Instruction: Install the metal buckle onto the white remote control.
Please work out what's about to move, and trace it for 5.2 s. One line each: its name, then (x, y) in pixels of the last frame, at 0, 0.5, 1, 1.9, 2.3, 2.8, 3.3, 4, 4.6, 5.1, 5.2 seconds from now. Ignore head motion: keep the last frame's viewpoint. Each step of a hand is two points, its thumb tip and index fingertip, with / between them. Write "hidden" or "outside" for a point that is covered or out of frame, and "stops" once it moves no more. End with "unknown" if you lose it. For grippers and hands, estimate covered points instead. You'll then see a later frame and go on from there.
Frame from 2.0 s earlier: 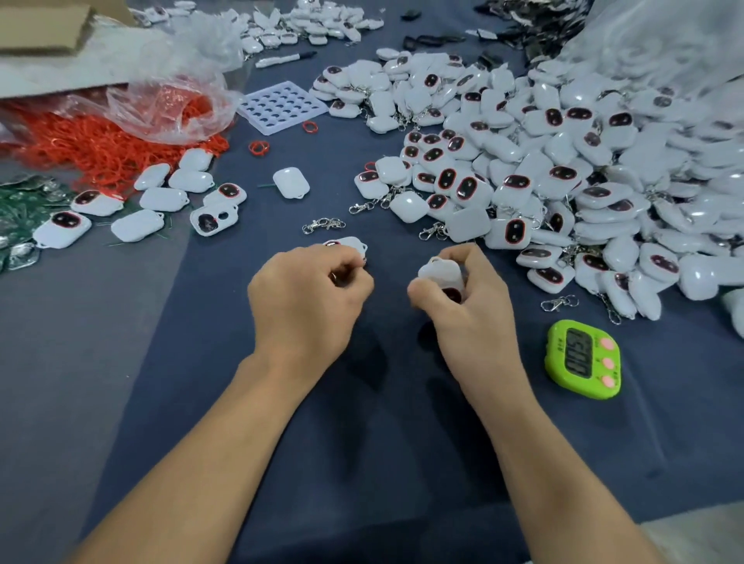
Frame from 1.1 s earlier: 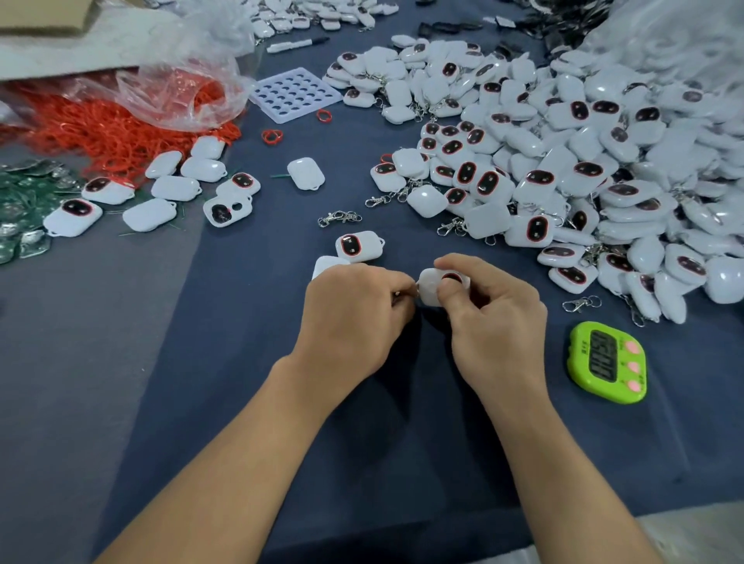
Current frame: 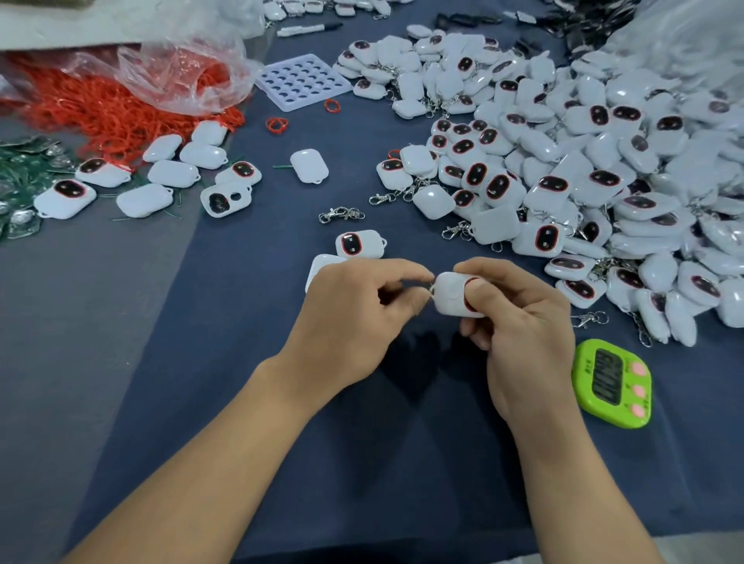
white remote control: (458, 294) (445, 268) (447, 265) (449, 270) (445, 272) (440, 272) (435, 274) hidden hidden hidden hidden
white remote control: (322, 269) (322, 269) (322, 269) (322, 269) (322, 269) (322, 269) (322, 269) (326, 258) (343, 270) stops
metal buckle: (425, 290) (412, 274) (414, 270) (421, 294) (417, 282) (410, 280) (407, 277) hidden hidden hidden hidden
white remote control: (495, 224) (495, 224) (495, 224) (495, 224) (495, 224) (495, 224) (495, 224) (492, 220) (490, 216) (459, 246) (496, 238)
white remote control: hidden hidden hidden hidden hidden hidden hidden hidden hidden (429, 226) (450, 212)
left hand: (421, 289)/(434, 280) (417, 278)/(417, 279) (409, 269)/(401, 297) (416, 279)/(415, 313) (412, 282)/(400, 307) (406, 279)/(385, 317) (394, 280)/(385, 307) (340, 247)/(340, 235) (353, 275)/(365, 238) stops
right hand: (469, 288)/(454, 273) (450, 257)/(436, 247) (453, 254)/(438, 241) (454, 254)/(439, 244) (450, 255)/(439, 246) (447, 255)/(437, 245) (443, 268)/(431, 256) (485, 215)/(485, 189) (483, 282)/(470, 260) (425, 291)/(393, 264) (429, 284)/(419, 230)

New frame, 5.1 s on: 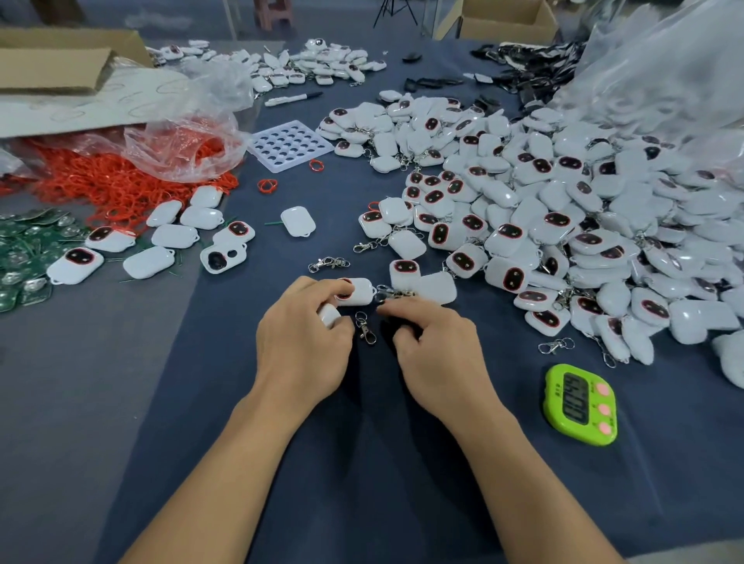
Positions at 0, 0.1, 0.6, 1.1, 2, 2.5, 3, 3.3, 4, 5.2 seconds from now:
white remote control: (329, 314) (330, 314) (322, 308) (374, 308) (419, 317) (413, 319) (413, 320) (417, 317) (415, 319) (392, 304)
metal buckle: (365, 329) (365, 329) (365, 329) (366, 325) (369, 317) (372, 322) (372, 308) (376, 316) (378, 324) (367, 314)
white remote control: (435, 287) (467, 278) (493, 268) hidden hidden hidden hidden hidden hidden hidden
white remote control: (405, 274) (423, 260) (429, 253) (435, 246) stops
left hand: (337, 317)/(354, 286) (339, 318)/(354, 287) (341, 309)/(352, 287) (346, 288)/(353, 283) (356, 318)/(361, 285) (361, 313)/(374, 302) (366, 305)/(371, 304) (368, 314)/(381, 310) (371, 322)/(380, 314) (357, 330)/(355, 335)
right hand: (408, 330)/(378, 307) (411, 323)/(399, 274) (426, 276)/(406, 252) (359, 314)/(360, 287) (394, 323)/(389, 309) (372, 317)/(366, 311) (373, 312)/(372, 307) (379, 312)/(377, 309) (381, 328)/(380, 324) (390, 309)/(394, 285)

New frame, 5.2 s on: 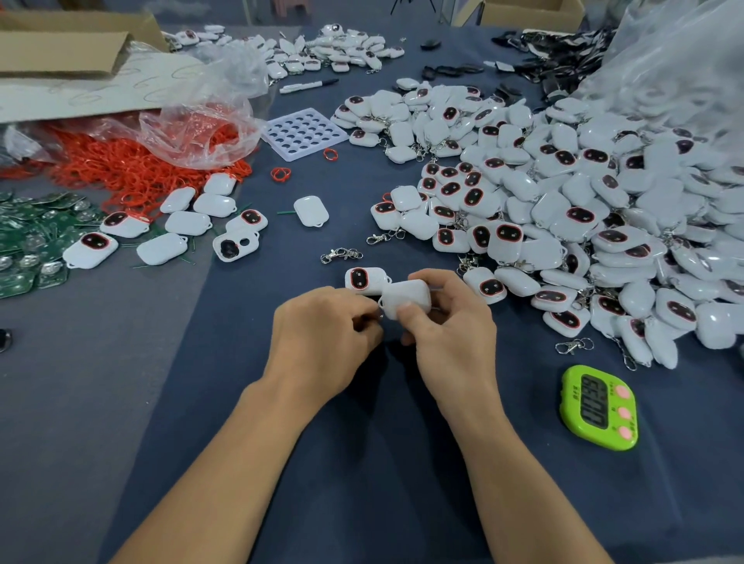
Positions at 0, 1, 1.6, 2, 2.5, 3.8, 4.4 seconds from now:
white remote control: (406, 298) (401, 318) (421, 309) (421, 314) (426, 305) (419, 295) (420, 297)
metal buckle: (379, 307) hidden (394, 307) (394, 328) (396, 315) (393, 323) (390, 304)
left hand: (369, 323)/(366, 328) (382, 320)/(375, 324) (396, 313)/(402, 297) (397, 316)/(392, 316) (392, 312)/(397, 302) (387, 302)/(392, 313) (399, 307)/(401, 321)
right hand: (403, 303)/(408, 278) (394, 317)/(383, 310) (424, 319)/(412, 295) (425, 325)/(410, 299) (424, 313)/(415, 289) (415, 301)/(408, 278) (419, 304)/(408, 282)

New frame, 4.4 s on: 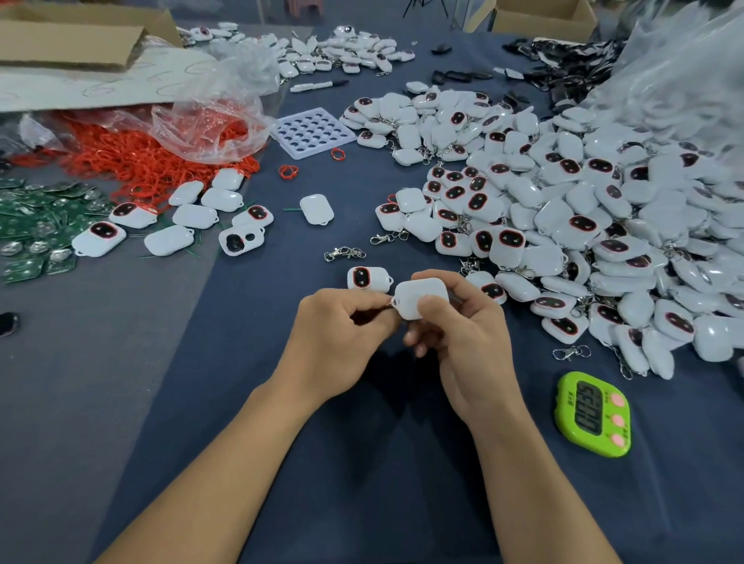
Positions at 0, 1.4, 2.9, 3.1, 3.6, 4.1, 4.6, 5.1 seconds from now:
white remote control: (369, 278) (370, 280) (586, 339) (558, 340) (417, 306) (434, 310) (420, 315) (431, 319)
metal buckle: (571, 352) hidden hidden (522, 342) (391, 311) (390, 307) (393, 308) (396, 302)
left hand: (400, 306)/(401, 321) (368, 299)/(360, 256) (549, 340)/(551, 335) (505, 330)/(495, 336) (373, 301)/(385, 312) (373, 299)/(377, 309) (373, 301)/(383, 300) (377, 297)/(383, 300)
right hand: (419, 305)/(410, 283) (519, 238)/(520, 219) (582, 333)/(588, 309) (555, 330)/(551, 309) (395, 307)/(393, 300) (405, 316)/(401, 302) (379, 314)/(383, 310) (399, 307)/(399, 299)

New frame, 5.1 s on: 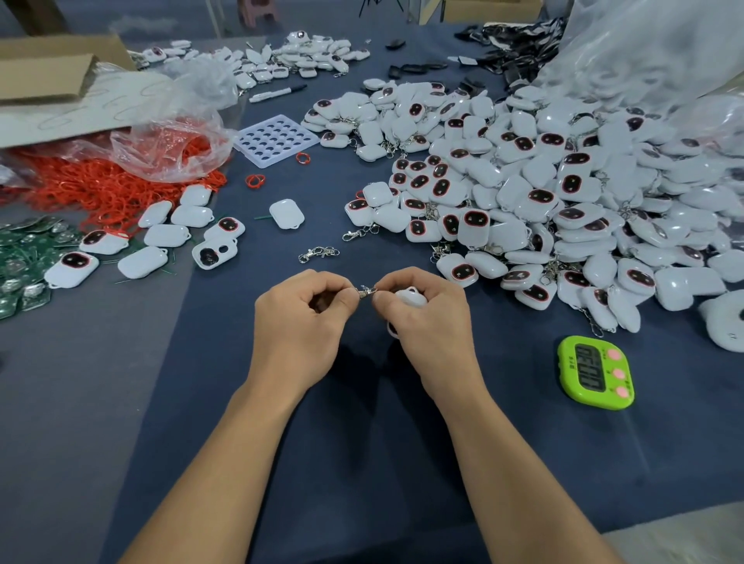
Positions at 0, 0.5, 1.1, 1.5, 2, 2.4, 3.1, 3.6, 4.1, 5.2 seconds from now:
white remote control: (407, 305) (403, 305) (388, 286) (371, 258) (370, 260) (375, 257) (375, 262) (374, 264) (379, 265) (375, 270)
metal buckle: (366, 291) (363, 290) (352, 280) (342, 275) (338, 257) (342, 263) (346, 275) (342, 280) (338, 274) (353, 283)
left hand: (352, 290)/(358, 292) (346, 289)/(356, 292) (345, 289)/(355, 271) (337, 264)/(343, 256) (329, 259)/(336, 250) (335, 268)/(342, 255) (342, 273)/(346, 266) (333, 279)/(342, 277) (336, 280)/(340, 267) (346, 295)/(359, 283)
right hand: (375, 297)/(374, 289) (369, 300)/(367, 298) (357, 281)/(350, 284) (346, 257)/(337, 259) (343, 263)/(337, 266) (348, 257)/(340, 260) (347, 266)/(339, 266) (344, 269)/(337, 269) (374, 278)/(373, 251) (366, 265)/(373, 255)

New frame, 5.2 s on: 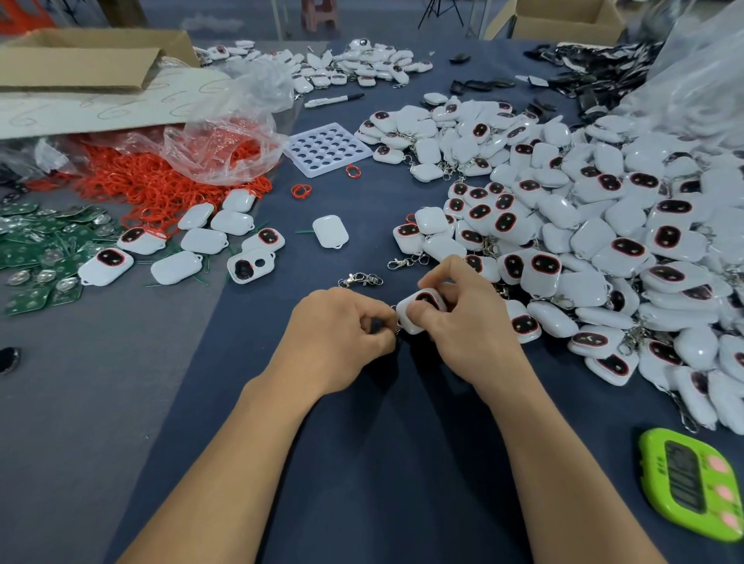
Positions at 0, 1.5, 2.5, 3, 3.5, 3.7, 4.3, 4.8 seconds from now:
white remote control: (421, 309) (426, 303) (422, 300) (421, 289) (416, 296) (419, 295) (424, 290) (424, 302)
metal buckle: (395, 321) (400, 313) (393, 308) (391, 307) (386, 297) (393, 297) (400, 290) (398, 315)
left hand: (385, 333)/(402, 322) (403, 318)/(404, 317) (382, 311)/(372, 334) (391, 285)/(411, 293) (377, 303)/(392, 279) (375, 288)/(392, 281) (401, 295)/(416, 291) (378, 324)/(385, 336)
right hand: (411, 301)/(421, 293) (421, 296)/(430, 285) (413, 290)/(425, 285) (415, 281)/(421, 278) (410, 286)/(416, 281) (413, 284)/(419, 280) (420, 280)/(423, 278) (413, 299)/(419, 286)

